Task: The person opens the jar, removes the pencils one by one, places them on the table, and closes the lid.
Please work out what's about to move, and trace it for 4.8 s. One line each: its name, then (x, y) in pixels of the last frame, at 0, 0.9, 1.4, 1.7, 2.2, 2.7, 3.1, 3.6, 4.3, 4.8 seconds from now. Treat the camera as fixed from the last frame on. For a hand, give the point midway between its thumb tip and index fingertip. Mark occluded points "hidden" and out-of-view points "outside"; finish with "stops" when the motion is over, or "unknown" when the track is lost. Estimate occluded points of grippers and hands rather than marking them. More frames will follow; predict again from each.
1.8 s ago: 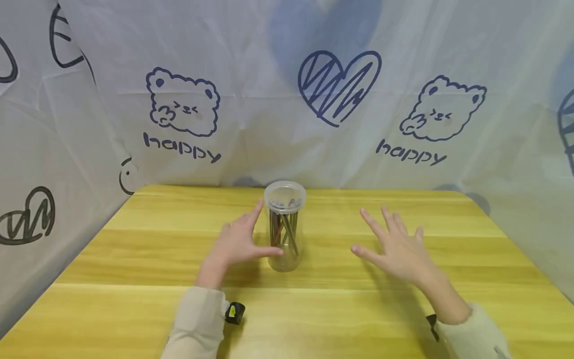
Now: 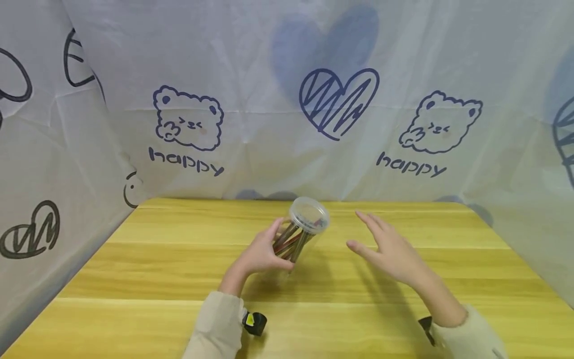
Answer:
clear plastic pencil jar: (294, 242) (299, 247) (300, 248) (301, 252) (301, 252) (303, 252) (302, 251) (302, 253) (288, 249) (275, 249)
round translucent lid: (309, 214) (324, 219) (326, 220) (321, 223) (321, 223) (323, 220) (323, 221) (324, 220) (342, 211) (350, 225)
left hand: (292, 238) (305, 244) (305, 243) (305, 247) (306, 248) (307, 245) (306, 245) (307, 246) (292, 246) (278, 248)
right hand: (347, 223) (314, 214) (313, 218) (308, 223) (304, 215) (306, 220) (305, 217) (309, 216) (326, 206) (338, 224)

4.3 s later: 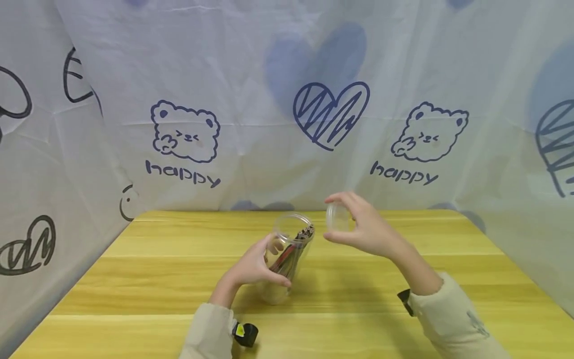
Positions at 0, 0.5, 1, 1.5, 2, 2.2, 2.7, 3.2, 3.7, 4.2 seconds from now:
clear plastic pencil jar: (284, 259) (272, 259) stops
round translucent lid: (336, 219) (345, 234) (334, 258) (329, 267) stops
left hand: (289, 256) (275, 259) (274, 255) (272, 253) (268, 243) (265, 235) (265, 218) (268, 220) stops
right hand: (321, 216) (333, 233) (335, 254) (332, 266) (332, 269) (332, 270) (329, 259) (330, 240) (321, 223) (299, 215)

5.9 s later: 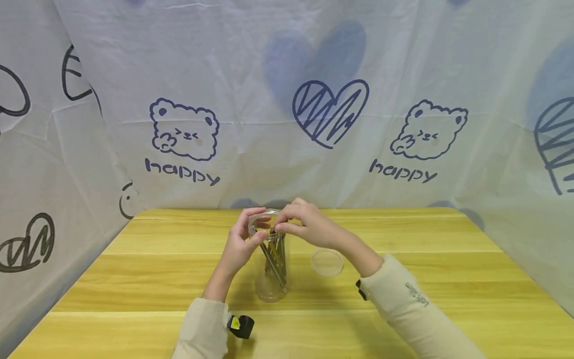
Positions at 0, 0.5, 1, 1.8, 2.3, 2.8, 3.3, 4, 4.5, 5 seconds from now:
black striped pencil: hidden (279, 247) (279, 232) (292, 198) (308, 185) (318, 210) (315, 251) (309, 287) (308, 304) (303, 313)
right hand: (275, 227) (278, 213) (282, 200) (305, 169) (325, 151) (327, 177) (316, 213) (307, 243) (303, 257) (298, 268)

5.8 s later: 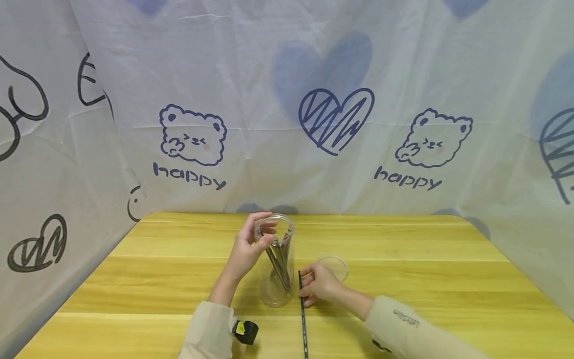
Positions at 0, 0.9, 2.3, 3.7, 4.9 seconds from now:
right hand: (297, 279) (296, 280) (300, 224) (280, 228) (288, 213)

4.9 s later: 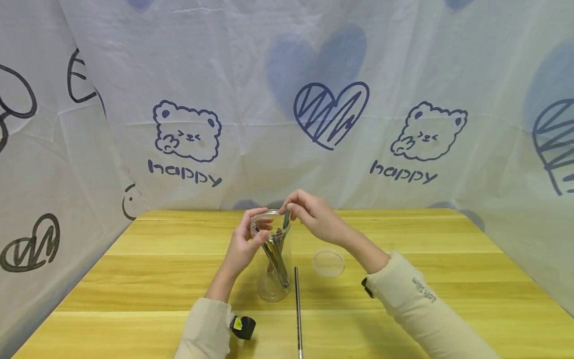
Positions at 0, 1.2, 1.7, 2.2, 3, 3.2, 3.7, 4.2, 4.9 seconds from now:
teal pencil: (281, 240) (287, 216) (297, 197) (318, 180) (318, 230) (315, 250) (312, 275) (308, 296) (305, 313)
right hand: (284, 208) (293, 190) (308, 166) (332, 152) (324, 194) (320, 207) (310, 234) (303, 252) (299, 270)

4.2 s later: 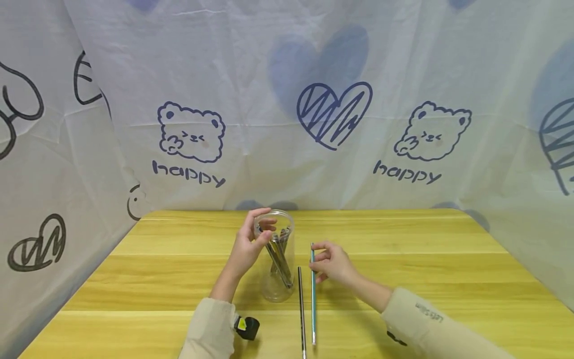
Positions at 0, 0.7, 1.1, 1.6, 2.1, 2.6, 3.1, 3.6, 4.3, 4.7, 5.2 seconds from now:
teal pencil: (313, 296) (310, 313) stops
right hand: (307, 252) (303, 270) (302, 270) (301, 272) (300, 276) (301, 265) (297, 244) (297, 225) (281, 223) (275, 227) (279, 234)

